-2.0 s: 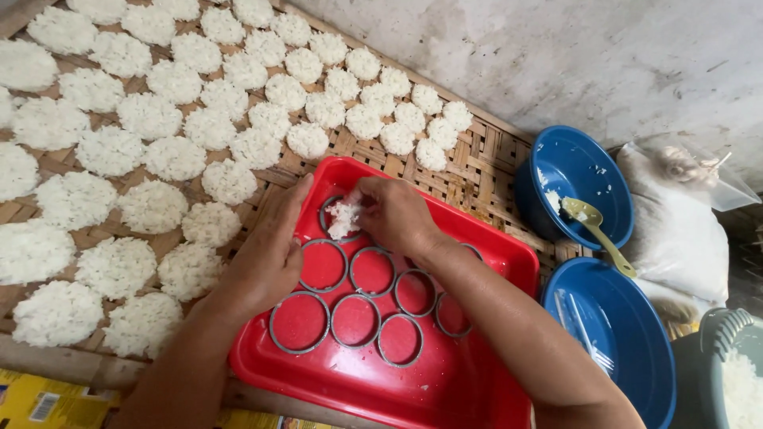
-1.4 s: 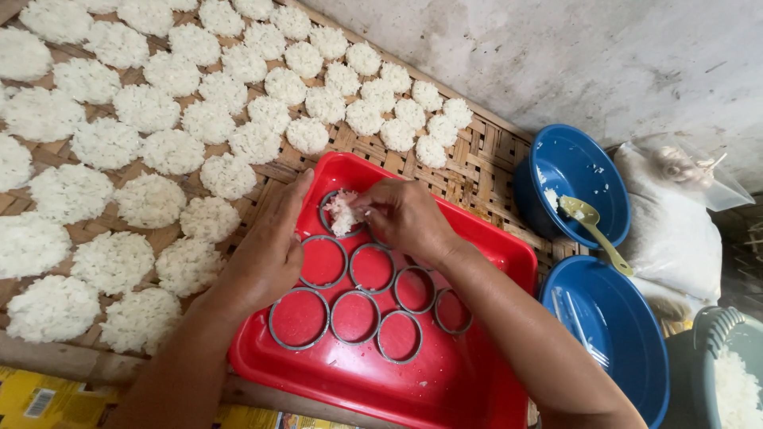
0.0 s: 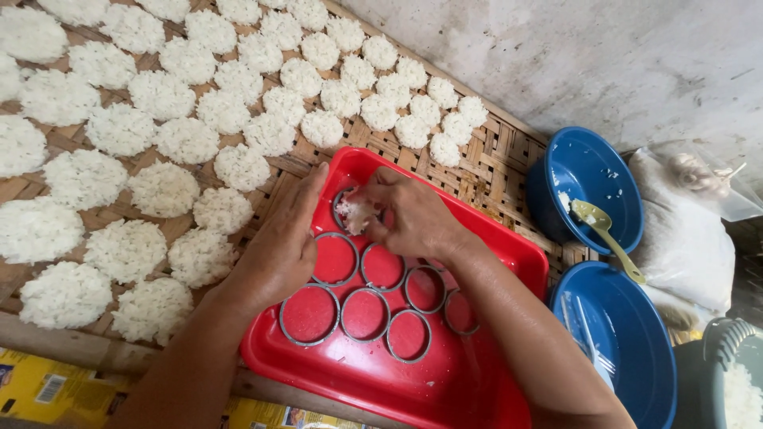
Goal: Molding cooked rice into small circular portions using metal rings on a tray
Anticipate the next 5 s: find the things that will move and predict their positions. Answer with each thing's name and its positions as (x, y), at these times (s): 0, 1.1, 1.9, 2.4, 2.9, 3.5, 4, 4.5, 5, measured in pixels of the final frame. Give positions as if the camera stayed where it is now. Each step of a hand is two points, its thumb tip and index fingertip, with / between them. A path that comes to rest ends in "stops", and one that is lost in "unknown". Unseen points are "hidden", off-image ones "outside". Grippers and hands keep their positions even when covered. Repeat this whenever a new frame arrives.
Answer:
clump of cooked rice: (353, 210) (351, 209) (367, 221) stops
clump of cooked rice: hidden hidden hidden hidden (550, 193) (553, 179) (424, 224) (409, 236) (407, 239)
right hand: (369, 225)/(364, 209) (362, 230)/(367, 208) (534, 206)/(531, 174) (533, 185)/(538, 180) (548, 199)/(547, 193) (567, 192)/(559, 166) (450, 232)/(428, 216) (428, 233)/(419, 224) (423, 229)/(415, 227)

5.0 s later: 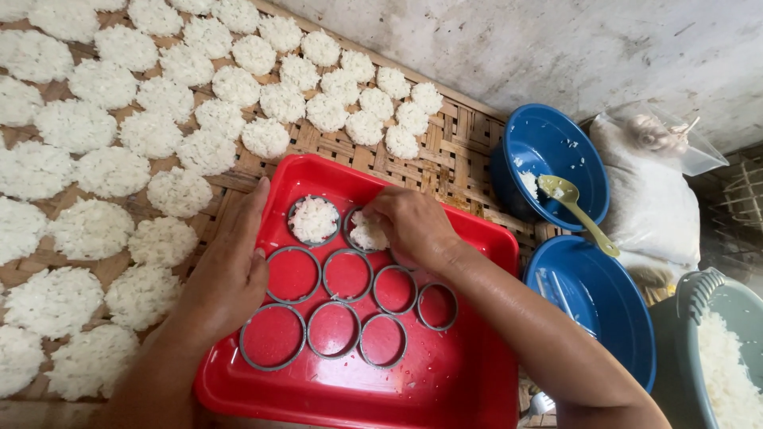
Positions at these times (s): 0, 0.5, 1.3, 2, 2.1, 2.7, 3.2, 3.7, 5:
clump of cooked rice: hidden hidden hidden hidden hidden hidden (518, 165) (521, 183) (386, 243)
left hand: (252, 257)/(266, 181) (252, 256)/(264, 179) (252, 257)/(264, 179) (248, 260)/(256, 184) (244, 260)/(253, 182) (224, 262)/(235, 193) (222, 261)/(234, 190) (235, 261)/(251, 187) (256, 253)/(263, 177)
right hand: (380, 218)/(371, 217) (384, 234)/(378, 226) (391, 233)/(369, 207) (381, 245)/(387, 231) (397, 236)/(407, 218) (500, 190)/(502, 169) (511, 174)/(526, 165) (524, 187)/(522, 177) (408, 250)/(378, 230)

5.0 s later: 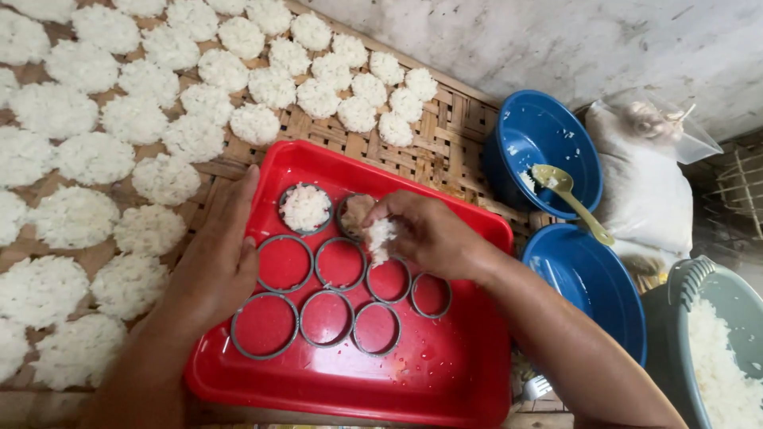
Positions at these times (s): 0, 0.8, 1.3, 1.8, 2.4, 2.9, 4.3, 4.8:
clump of cooked rice: (379, 238) (343, 263) (345, 265) (343, 266) (337, 271) (334, 264) (343, 261) (343, 261)
right hand: (402, 245)/(371, 225) (363, 264)/(357, 248) (384, 271)/(346, 242) (367, 273)/(351, 263) (349, 269)/(323, 271) (347, 279)/(336, 267) (509, 174)/(505, 167) (546, 144)/(537, 151)

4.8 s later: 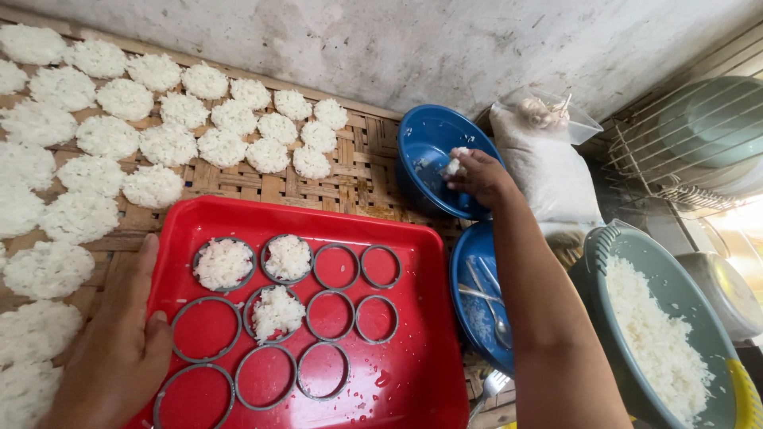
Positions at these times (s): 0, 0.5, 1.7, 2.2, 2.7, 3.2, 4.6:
clump of cooked rice: (455, 163) (326, 200) (210, 321) (212, 322) (213, 320) (213, 322) (219, 317)
left hand: (156, 323)/(149, 239) (171, 310)/(160, 233) (170, 316)/(157, 234) (176, 314)/(158, 233) (169, 317)/(158, 234) (176, 313)/(159, 235) (175, 309)/(168, 229)
right hand: (459, 150)/(454, 156) (331, 218)/(315, 196) (238, 316)/(208, 295) (238, 323)/(232, 324) (224, 307)/(210, 300) (243, 324)/(226, 326) (371, 271)/(387, 261)

